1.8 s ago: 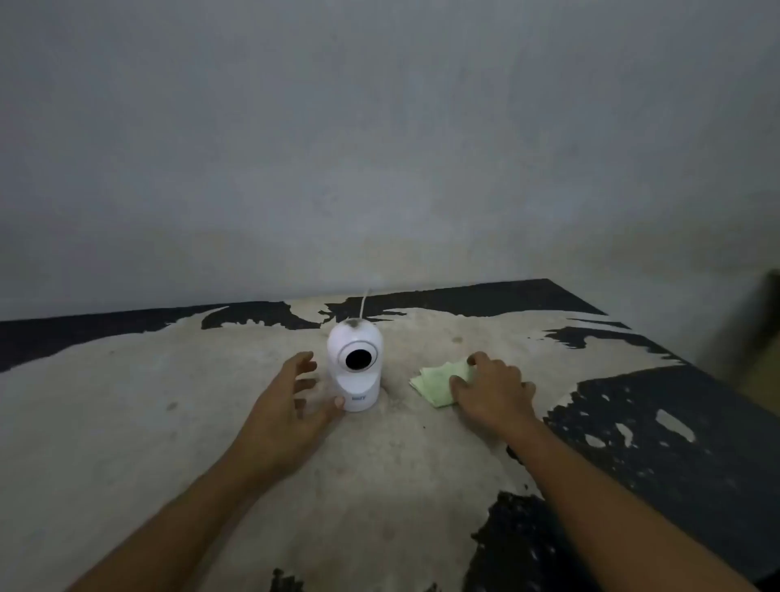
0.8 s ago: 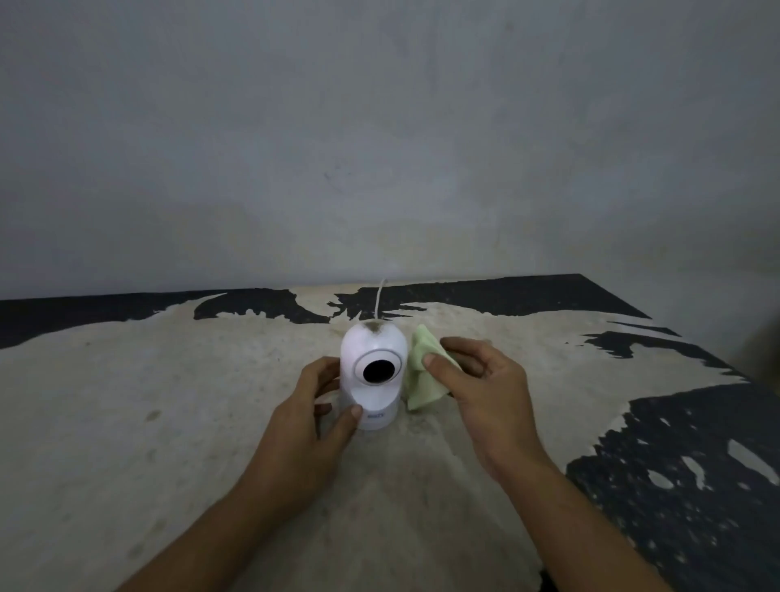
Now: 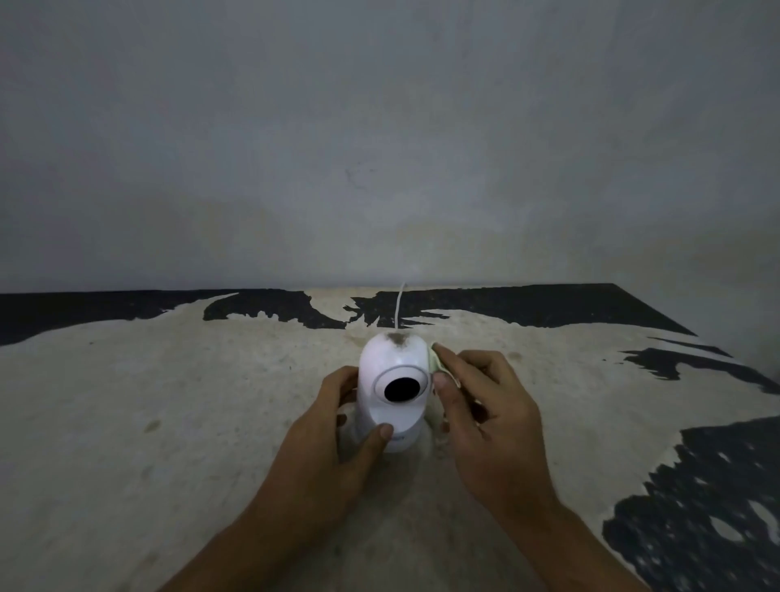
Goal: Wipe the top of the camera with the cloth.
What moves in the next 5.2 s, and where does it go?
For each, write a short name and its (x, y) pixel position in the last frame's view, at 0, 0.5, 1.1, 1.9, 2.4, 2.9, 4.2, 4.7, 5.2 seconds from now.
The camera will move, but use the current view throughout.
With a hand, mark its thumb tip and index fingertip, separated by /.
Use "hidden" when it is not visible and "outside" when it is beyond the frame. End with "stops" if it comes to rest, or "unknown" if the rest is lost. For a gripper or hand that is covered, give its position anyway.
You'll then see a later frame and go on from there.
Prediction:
light green cloth: (436, 363) (422, 363) (415, 347) (419, 367) (397, 385) (422, 357) (445, 355) (402, 353) (421, 341)
left hand: (402, 426)/(373, 360) (401, 430)/(375, 366) (401, 420)/(368, 358) (399, 421)/(369, 360) (397, 422)/(367, 359) (400, 424)/(371, 361) (404, 452)/(365, 356) (401, 422)/(365, 363) (399, 422)/(369, 363)
right hand: (441, 376)/(441, 340) (442, 377)/(434, 341) (420, 380)/(414, 351) (403, 396)/(404, 361) (381, 416)/(375, 368) (450, 370)/(434, 343) (463, 363)/(439, 331) (429, 370)/(416, 341) (435, 366)/(424, 331)

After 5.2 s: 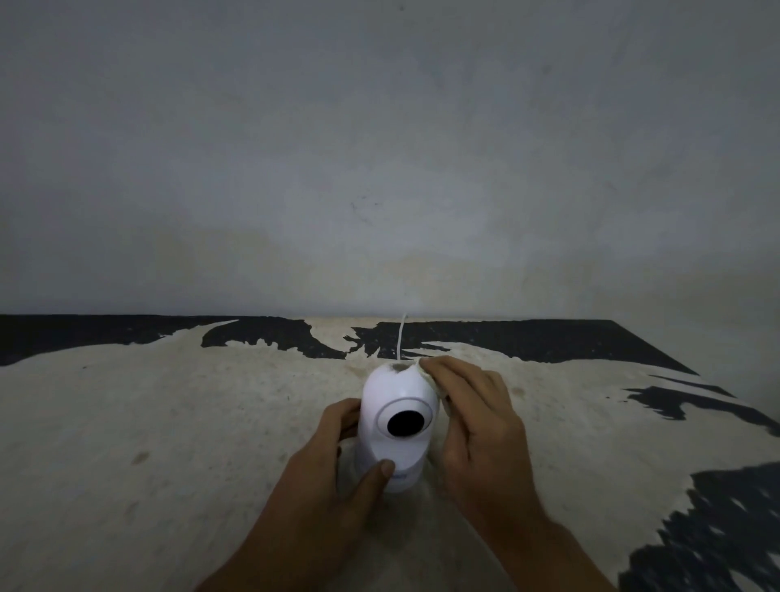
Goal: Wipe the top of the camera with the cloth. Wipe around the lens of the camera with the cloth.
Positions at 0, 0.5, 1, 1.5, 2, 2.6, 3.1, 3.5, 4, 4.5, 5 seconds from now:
light green cloth: (425, 372) (432, 376) (436, 401) (438, 405) (424, 381) (412, 373) (430, 378) (433, 380) (436, 395) (452, 418) (450, 452)
right hand: (440, 399)/(429, 362) (442, 392)/(424, 362) (449, 394)/(430, 365) (450, 390)/(430, 370) (444, 395)/(426, 370) (433, 387)/(410, 365) (445, 378)/(417, 364) (447, 382)/(422, 365) (430, 416)/(414, 381) (441, 432)/(427, 409) (427, 449)/(432, 443)

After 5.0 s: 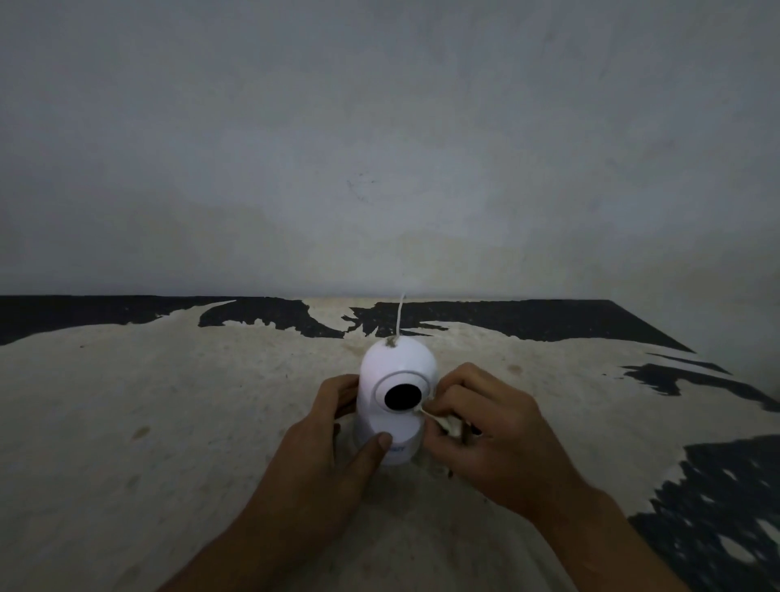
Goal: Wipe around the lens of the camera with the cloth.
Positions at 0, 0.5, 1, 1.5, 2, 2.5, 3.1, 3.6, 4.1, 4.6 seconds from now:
light green cloth: (447, 424) (458, 407) (459, 376) (421, 357) (418, 358) (396, 364) (440, 345) (441, 361) (447, 412) (444, 460)
right hand: (425, 421)/(430, 416) (441, 393)/(448, 393) (447, 373)/(437, 365) (437, 372)/(427, 344) (428, 378)/(421, 343) (403, 384)/(395, 345) (445, 355)/(421, 343) (447, 370)/(431, 333) (439, 397)/(446, 353) (425, 432)/(446, 378)

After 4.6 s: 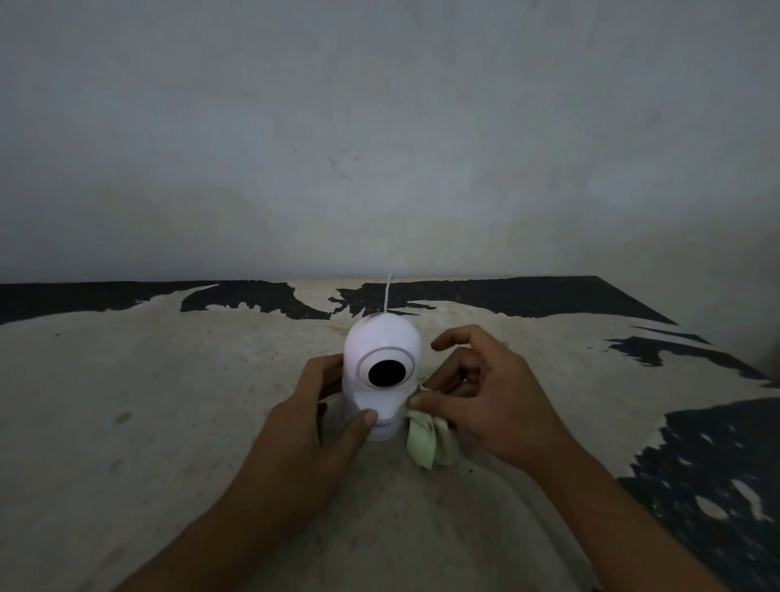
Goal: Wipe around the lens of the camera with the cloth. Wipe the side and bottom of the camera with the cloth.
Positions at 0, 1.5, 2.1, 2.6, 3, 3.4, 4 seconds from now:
light green cloth: (429, 433) (426, 398) (431, 363) (413, 360) (420, 364) (442, 361) (399, 384)
left hand: (383, 414)/(360, 352) (382, 411)/(357, 350) (385, 409)/(357, 350) (383, 405)/(358, 349) (385, 408)/(359, 349) (382, 406)/(356, 345) (358, 394)/(347, 390)
right hand: (410, 407)/(430, 353) (404, 402)/(422, 356) (393, 366)/(434, 318) (363, 374)/(414, 324) (371, 389)/(408, 318) (413, 358)/(419, 330) (392, 364)/(416, 322)

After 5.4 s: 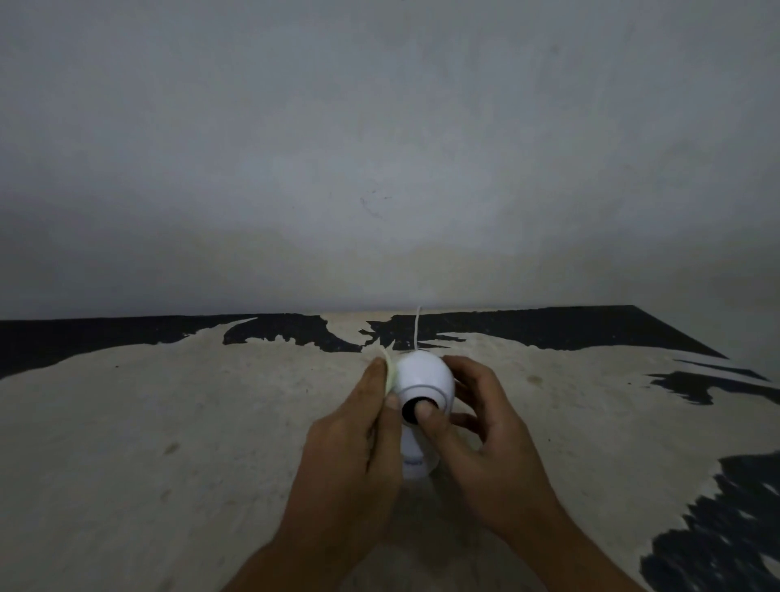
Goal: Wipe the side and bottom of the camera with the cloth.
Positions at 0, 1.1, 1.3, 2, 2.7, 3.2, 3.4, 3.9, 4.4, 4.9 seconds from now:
light green cloth: (386, 369) (385, 350) (428, 358) (421, 352) (448, 367) (403, 364) (391, 423) (395, 434) (417, 403) (391, 429)
left hand: (406, 396)/(385, 343) (390, 350)/(413, 337) (415, 361)/(433, 332) (409, 352)/(442, 339) (434, 370)/(457, 340) (403, 395)/(407, 334) (408, 447)/(393, 368) (406, 409)/(383, 344) (459, 406)/(368, 302) (411, 412)/(345, 330)
right hand: (423, 409)/(436, 360) (415, 414)/(434, 362) (416, 413)/(432, 361) (414, 414)/(433, 362) (420, 416)/(439, 364) (420, 416)/(438, 365) (421, 421)/(439, 365) (421, 423)/(438, 366) (439, 420)/(433, 370) (426, 413)/(437, 366)

